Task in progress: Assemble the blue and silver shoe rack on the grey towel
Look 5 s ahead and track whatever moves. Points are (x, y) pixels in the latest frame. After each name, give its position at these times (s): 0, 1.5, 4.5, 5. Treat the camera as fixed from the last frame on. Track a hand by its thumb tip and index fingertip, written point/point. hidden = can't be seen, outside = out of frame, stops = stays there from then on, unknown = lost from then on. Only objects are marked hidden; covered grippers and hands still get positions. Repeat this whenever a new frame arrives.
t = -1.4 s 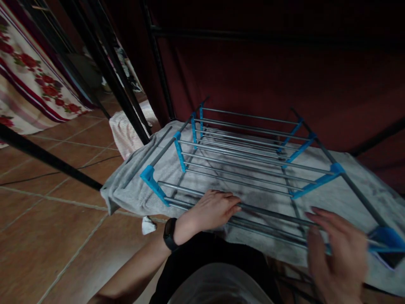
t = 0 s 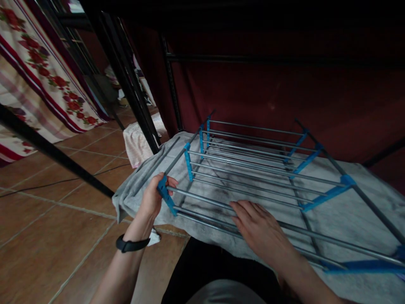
right hand: (236, 219)/(229, 207) (209, 207)/(205, 203) (261, 222)/(255, 209) (254, 218)/(253, 209)

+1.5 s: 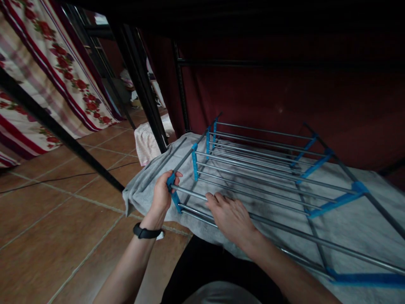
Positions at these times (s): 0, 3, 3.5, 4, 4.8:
right hand: (212, 205)/(209, 201) (263, 223)/(258, 210) (256, 219)/(256, 210) (259, 219)/(257, 212) (261, 221)/(257, 212)

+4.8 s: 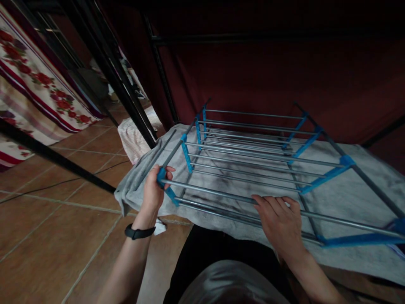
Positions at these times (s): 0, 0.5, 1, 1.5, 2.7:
right hand: (256, 204)/(252, 197) (263, 208)/(259, 199) (264, 207)/(260, 200) (264, 206)/(259, 198) (262, 210)/(256, 200)

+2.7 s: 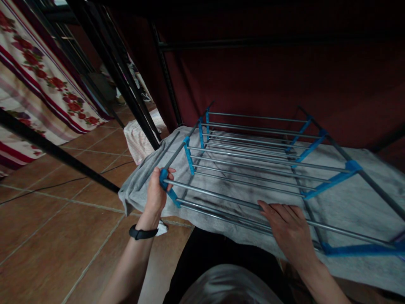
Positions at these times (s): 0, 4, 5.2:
blue and silver shoe rack: (248, 169) (246, 157) (249, 164)
right hand: (263, 214)/(257, 203) (380, 234)/(380, 222) (383, 244)/outside

